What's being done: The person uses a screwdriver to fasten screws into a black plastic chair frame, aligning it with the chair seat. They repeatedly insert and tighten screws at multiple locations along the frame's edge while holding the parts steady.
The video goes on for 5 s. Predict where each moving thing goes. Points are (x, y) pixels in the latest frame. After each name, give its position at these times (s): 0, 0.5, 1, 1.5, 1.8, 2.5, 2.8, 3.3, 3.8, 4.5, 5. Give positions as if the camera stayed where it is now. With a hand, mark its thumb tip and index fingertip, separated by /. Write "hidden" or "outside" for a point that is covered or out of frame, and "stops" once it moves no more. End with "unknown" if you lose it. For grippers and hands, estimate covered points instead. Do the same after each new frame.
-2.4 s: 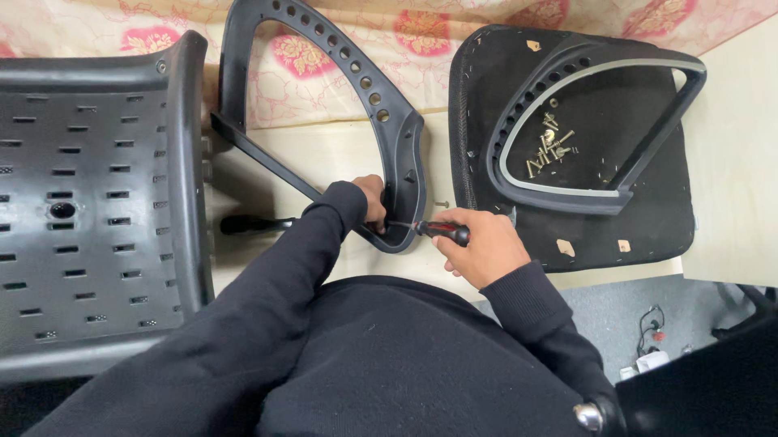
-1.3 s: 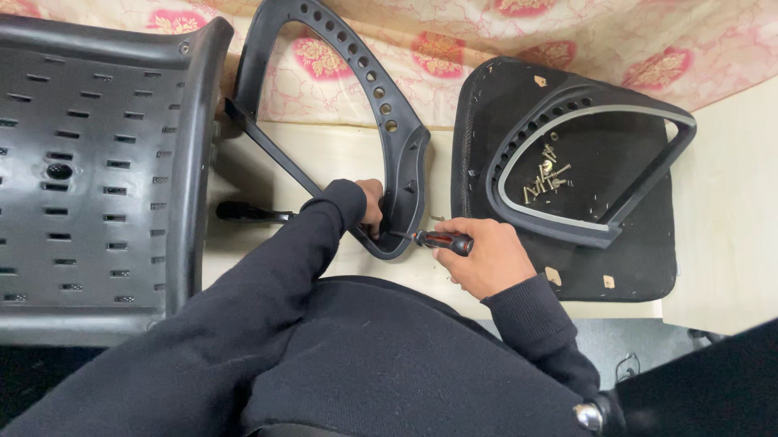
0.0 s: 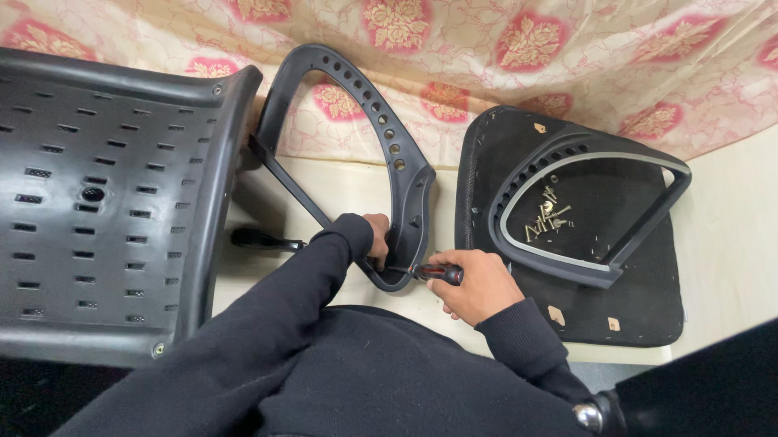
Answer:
red and black screwdriver: (428, 272) (431, 274) (433, 275) (433, 275) (431, 276) (434, 282) (437, 284) (442, 279) (443, 285) (444, 286) (441, 293)
right hand: (434, 284)/(431, 264) (432, 284)/(433, 271) (437, 284)/(435, 270) (440, 286)/(434, 270) (441, 289)/(431, 268) (448, 296)/(430, 270) (449, 302)/(435, 269) (448, 289)/(448, 271) (457, 293)/(455, 281) (456, 292)/(455, 283) (452, 297)/(454, 296)

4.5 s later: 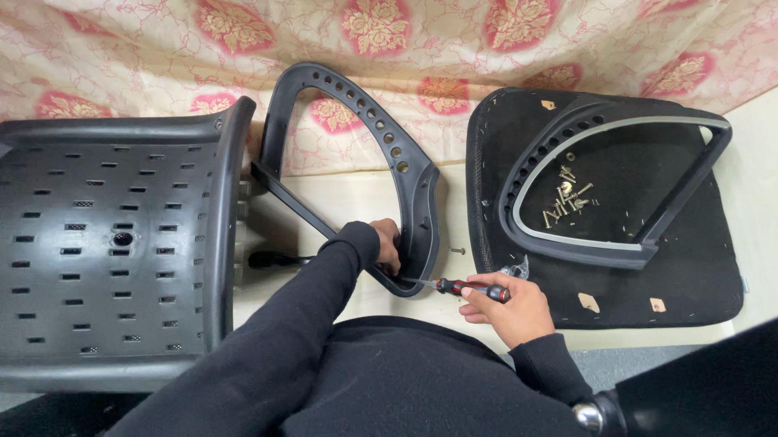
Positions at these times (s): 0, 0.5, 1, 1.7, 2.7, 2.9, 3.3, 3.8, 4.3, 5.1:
red and black screwdriver: (455, 286) (451, 295) (456, 304) (458, 259) (435, 290) (437, 291) (432, 301) (430, 299) (424, 297) (447, 308)
left hand: (395, 272)/(392, 260) (395, 274)/(390, 259) (397, 273)/(391, 255) (396, 276)/(391, 261) (398, 277)/(394, 258) (398, 278)/(395, 254) (398, 280)/(395, 259) (398, 282)/(398, 262) (397, 283)/(396, 260) (417, 309)/(406, 277)
right hand: (467, 292)/(466, 283) (462, 298)/(466, 296) (474, 326)/(465, 310) (449, 265)/(449, 271) (436, 293)/(438, 294) (438, 293)/(440, 297) (431, 302)/(434, 308) (426, 302)/(432, 314) (430, 303)/(439, 320) (423, 303)/(439, 290)

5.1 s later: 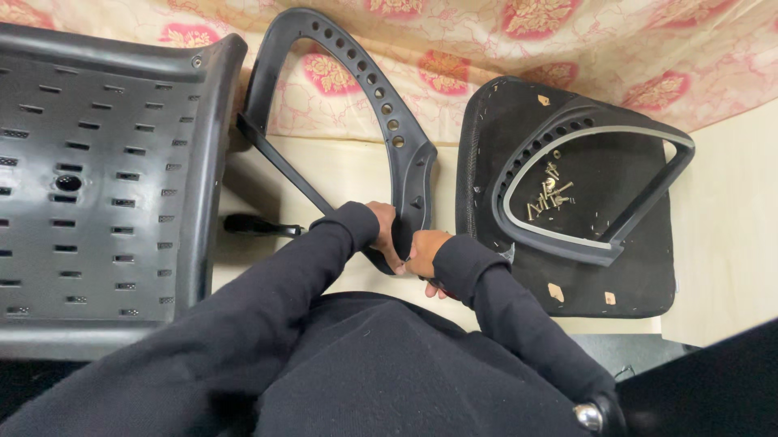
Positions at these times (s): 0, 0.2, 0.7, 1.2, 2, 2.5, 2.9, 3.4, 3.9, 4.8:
red and black screwdriver: (425, 277) (431, 280) (437, 276) (431, 263) (427, 275) (433, 272) (433, 267) (430, 265) (440, 260) (435, 265)
left hand: (396, 276)/(385, 244) (394, 275)/(383, 231) (392, 273)/(377, 239) (383, 257)/(377, 240) (381, 253)/(380, 233) (383, 252)/(377, 240) (383, 254)/(376, 239) (383, 252)/(378, 242) (383, 252)/(377, 234) (397, 235)/(386, 229)
right hand: (402, 270)/(419, 259) (403, 272)/(419, 268) (407, 260)/(409, 238) (428, 270)/(444, 254) (427, 272)/(439, 270) (437, 288)/(445, 265) (424, 266)/(448, 269) (440, 263)/(444, 273) (453, 273)/(466, 255) (442, 283)/(448, 262)

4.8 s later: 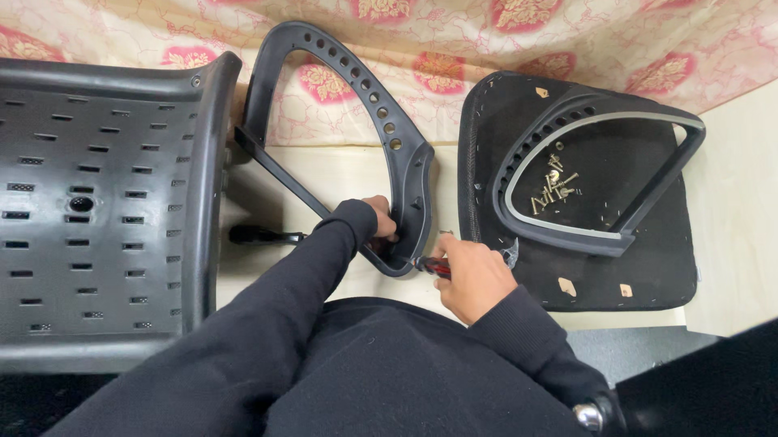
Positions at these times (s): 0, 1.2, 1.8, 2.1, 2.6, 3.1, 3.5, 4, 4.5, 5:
red and black screwdriver: (429, 263) (425, 269) (423, 272) (423, 281) (427, 272) (423, 269) (420, 271) (425, 270) (424, 268) (429, 266)
right hand: (437, 281)/(442, 260) (427, 276)/(440, 276) (428, 288)/(435, 281) (419, 278)/(432, 293) (439, 292)/(446, 280) (418, 285)/(442, 260) (426, 290)/(440, 278) (422, 284)/(435, 251) (426, 281)/(436, 275) (431, 285)/(433, 258)

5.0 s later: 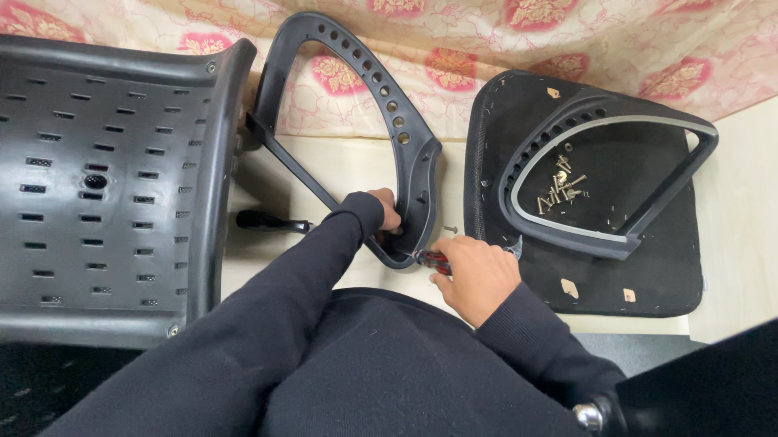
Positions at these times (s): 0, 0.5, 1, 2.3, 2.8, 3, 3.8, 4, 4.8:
left hand: (398, 230)/(386, 224) (398, 233)/(385, 222) (395, 234)/(384, 222) (369, 214)/(351, 200) (363, 206)/(345, 209) stops
right hand: (433, 277)/(436, 252) (428, 272)/(448, 285) (429, 279)/(447, 270) (429, 275)/(437, 264) (425, 253)/(438, 270) (419, 273)/(435, 252) (418, 258)/(435, 263) (419, 276)/(435, 260) (427, 273)/(439, 263)

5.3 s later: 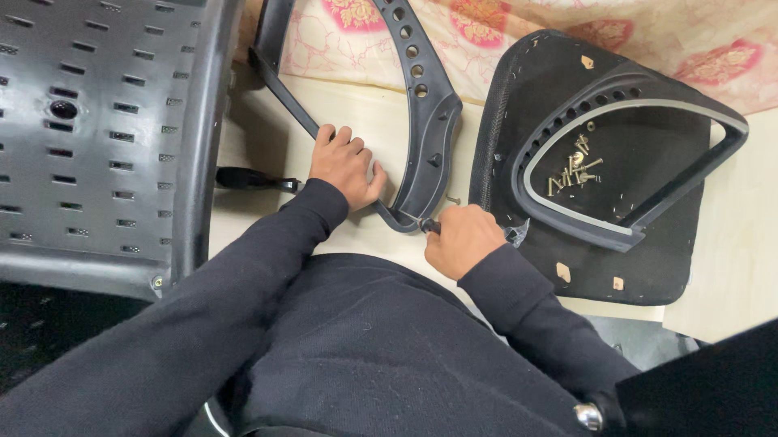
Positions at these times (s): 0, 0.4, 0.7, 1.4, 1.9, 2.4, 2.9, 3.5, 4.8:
right hand: (435, 234)/(448, 236) (441, 236)/(453, 213) (437, 240)/(449, 238) (441, 242)/(452, 225) (437, 242)/(441, 227) (447, 236)/(451, 237) (433, 255)/(445, 241) (432, 246)/(436, 248) (430, 236)/(445, 237)

